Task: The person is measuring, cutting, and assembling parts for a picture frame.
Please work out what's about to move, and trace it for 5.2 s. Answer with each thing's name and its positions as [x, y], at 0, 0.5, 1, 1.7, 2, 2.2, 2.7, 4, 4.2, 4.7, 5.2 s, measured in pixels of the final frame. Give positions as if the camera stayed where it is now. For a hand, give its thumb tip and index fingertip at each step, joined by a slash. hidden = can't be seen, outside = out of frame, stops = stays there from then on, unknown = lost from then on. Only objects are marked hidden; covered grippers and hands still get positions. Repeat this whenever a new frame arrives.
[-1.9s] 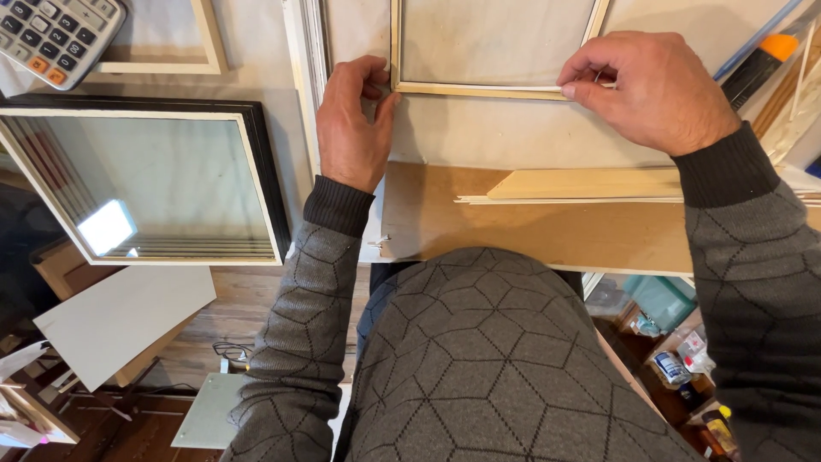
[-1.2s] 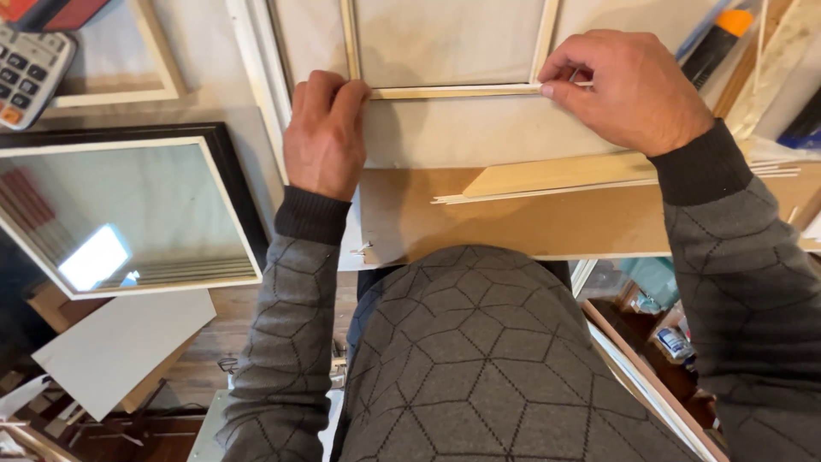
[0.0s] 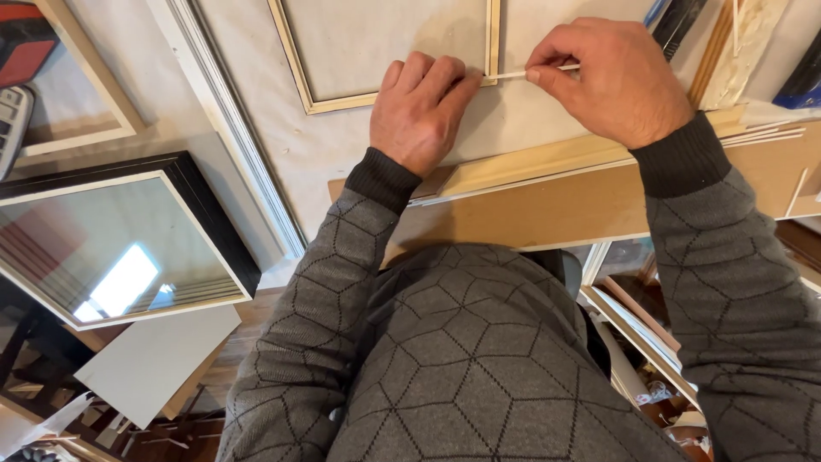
blue pen with red cap: [655, 13] [661, 14] [689, 9] [593, 95] [568, 129] [551, 141] [542, 132] [544, 133] [545, 136] [543, 135] [631, 46]
right hand: [529, 72]/[543, 63] [686, 42]/[695, 46] outside [579, 68]/[597, 28] [564, 91]/[562, 55] [518, 100]/[536, 85] [500, 93]/[520, 88] [500, 93]/[520, 90] [498, 96]/[518, 93] [500, 94]/[519, 91] [548, 64]/[547, 65]

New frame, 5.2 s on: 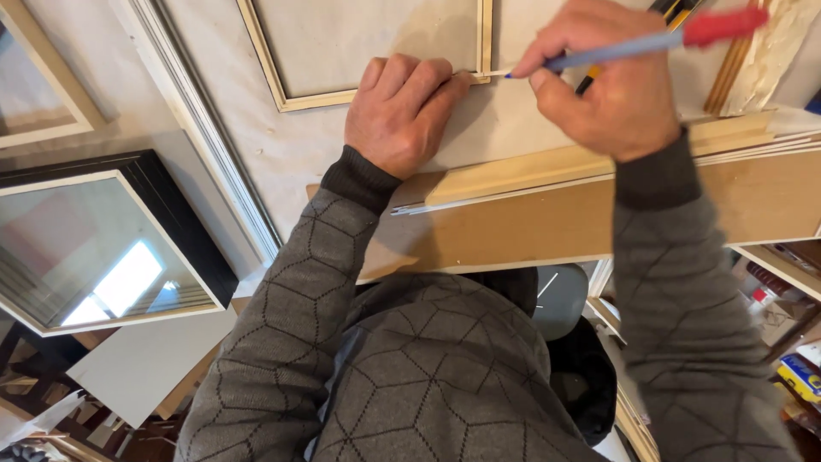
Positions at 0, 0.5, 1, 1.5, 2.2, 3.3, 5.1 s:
thin white strip: [477, 74] [478, 73] [477, 73] [475, 72] [474, 70] [478, 71] [473, 272]
blue pen with red cap: [638, 46] [567, 14] [565, 16] [561, 17] [556, 18] [546, 7] hidden
left hand: [448, 95]/[463, 71] [445, 97]/[467, 69] [445, 95]/[465, 69] [445, 93]/[465, 70] [442, 96]/[464, 70] [442, 95]/[461, 69] [451, 275]/[465, 265]
right hand: [546, 64]/[545, 66] [512, 60]/[514, 54] [509, 59]/[512, 54] [509, 59]/[507, 52] [502, 64]/[501, 49] [552, 39]/[540, 41] unknown

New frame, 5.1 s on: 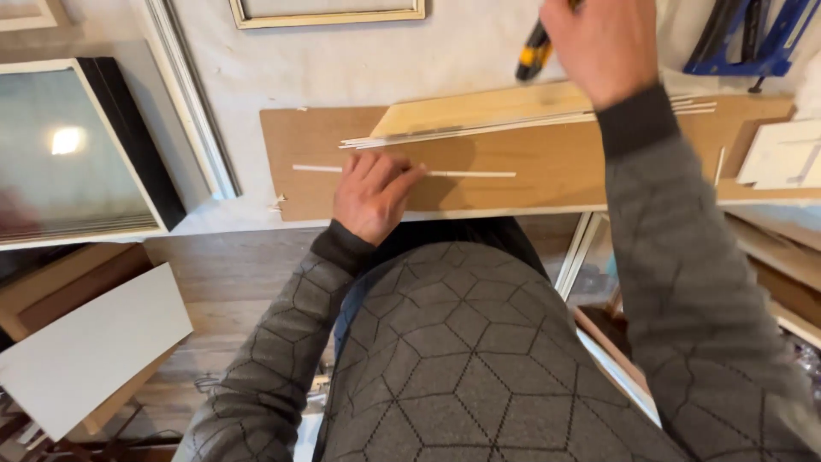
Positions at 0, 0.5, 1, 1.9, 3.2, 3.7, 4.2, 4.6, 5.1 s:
thin white strip: [430, 173] [431, 190] [426, 190] [432, 197] stops
black and orange utility knife: hidden [535, 207] [480, 229] [461, 229] stops
left hand: [409, 179]/[422, 163] [406, 197]/[422, 184] [411, 200]/[420, 191] [411, 214]/[426, 197] stops

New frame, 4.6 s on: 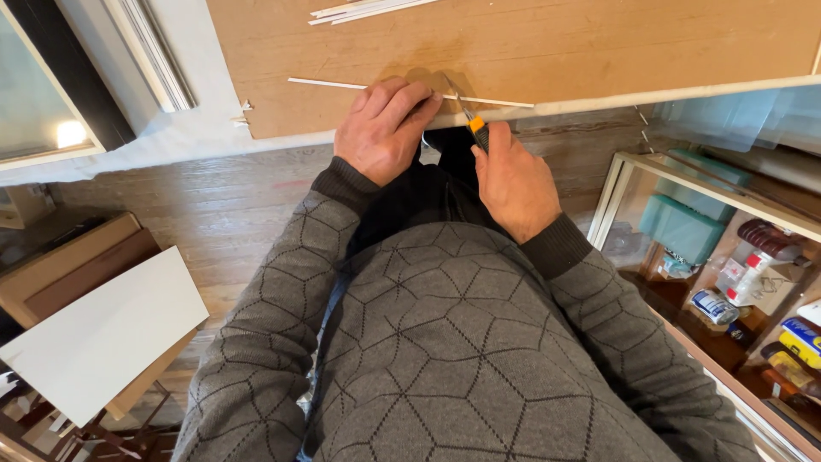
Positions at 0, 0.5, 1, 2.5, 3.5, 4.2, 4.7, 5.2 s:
thin white strip: [445, 96] [444, 95] [444, 96] [445, 96] [432, 93] [367, 80] [364, 80] [348, 74]
black and orange utility knife: [480, 132] [480, 131] [481, 133] [481, 134] [478, 135] [481, 132] [511, 140] [587, 16]
left hand: [418, 124]/[436, 92] [418, 123]/[435, 93] [417, 123]/[436, 93] [417, 125]/[436, 94] [420, 125]/[439, 92] [421, 125]/[438, 90] [420, 126]/[438, 89] [414, 109]/[429, 76]
right hand: [474, 151]/[493, 135] [475, 151]/[496, 137] [476, 153]/[497, 141] [476, 155]/[496, 142] [474, 155]/[494, 146] [475, 155]/[497, 147] [509, 158]/[527, 139] [548, 73]/[561, 44]

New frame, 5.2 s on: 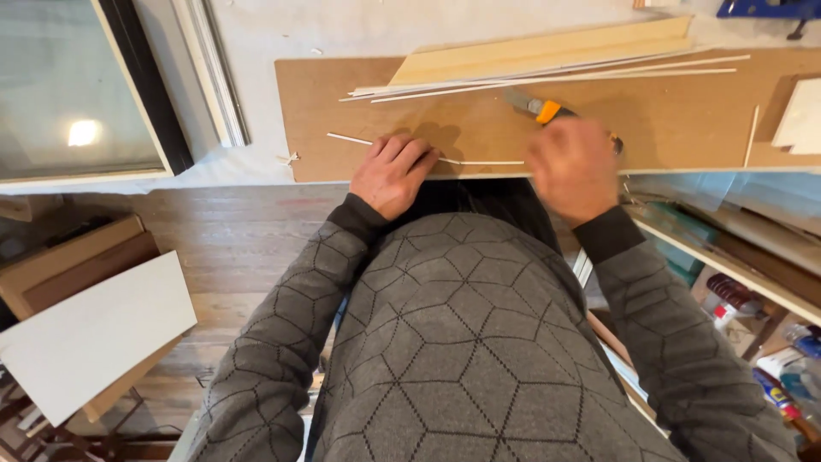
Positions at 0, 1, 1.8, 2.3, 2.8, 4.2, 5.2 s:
thin white strip: [369, 142] [368, 138] [365, 138] [364, 140] [362, 141] [432, 101] outside
black and orange utility knife: [559, 117] [502, 180] [477, 195] [473, 194] [483, 207] [572, 143] [572, 143]
left hand: [420, 173]/[435, 148] [417, 174]/[435, 147] [418, 177]/[433, 150] [416, 176]/[437, 152] [416, 177]/[435, 151] [389, 112]/[386, 104] outside
right hand: [529, 154]/[539, 135] [501, 193]/[513, 170] [473, 211]/[486, 191] [467, 212]/[482, 196] [480, 221]/[496, 207] [486, 93]/[492, 87] outside

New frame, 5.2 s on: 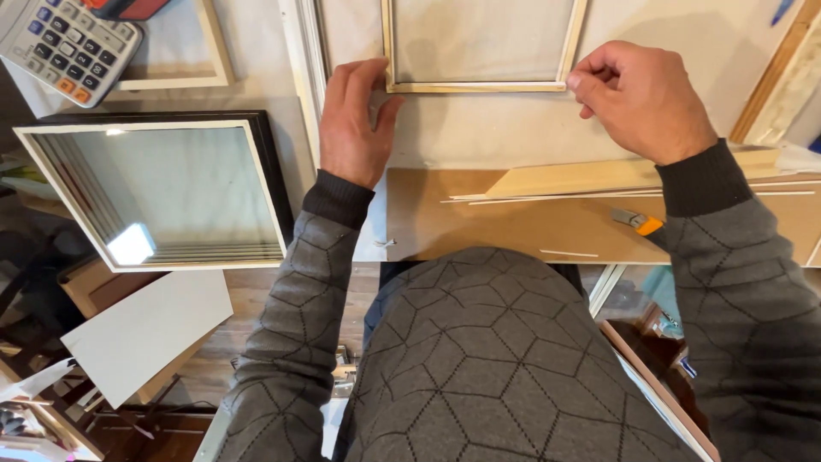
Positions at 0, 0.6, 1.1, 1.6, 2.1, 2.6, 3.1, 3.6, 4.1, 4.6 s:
thin white strip: [478, 83] [487, 81] [547, 78] [476, 82] [476, 82] [482, 81] [485, 83] stops
black and orange utility knife: [649, 227] [649, 227] [649, 227] [649, 227] [649, 227] [649, 227] [649, 227] [649, 227] [649, 227] [640, 241]
left hand: [395, 99]/[382, 61] [400, 94]/[404, 84] [530, 99]/[543, 81] [554, 97]/[569, 80] [557, 96]/[567, 79] [573, 92]/[575, 78] [569, 97]/[577, 79] [575, 92]/[577, 83] stops
right hand: [573, 78]/[578, 80] [583, 70]/[589, 71] [587, 55]/[609, 52] [587, 64]/[606, 57] [593, 62]/[608, 60] [593, 64]/[602, 61] [594, 64]/[611, 65] [817, 30]/[819, 48] [739, 73]/[752, 78] [658, 255]/[688, 223]

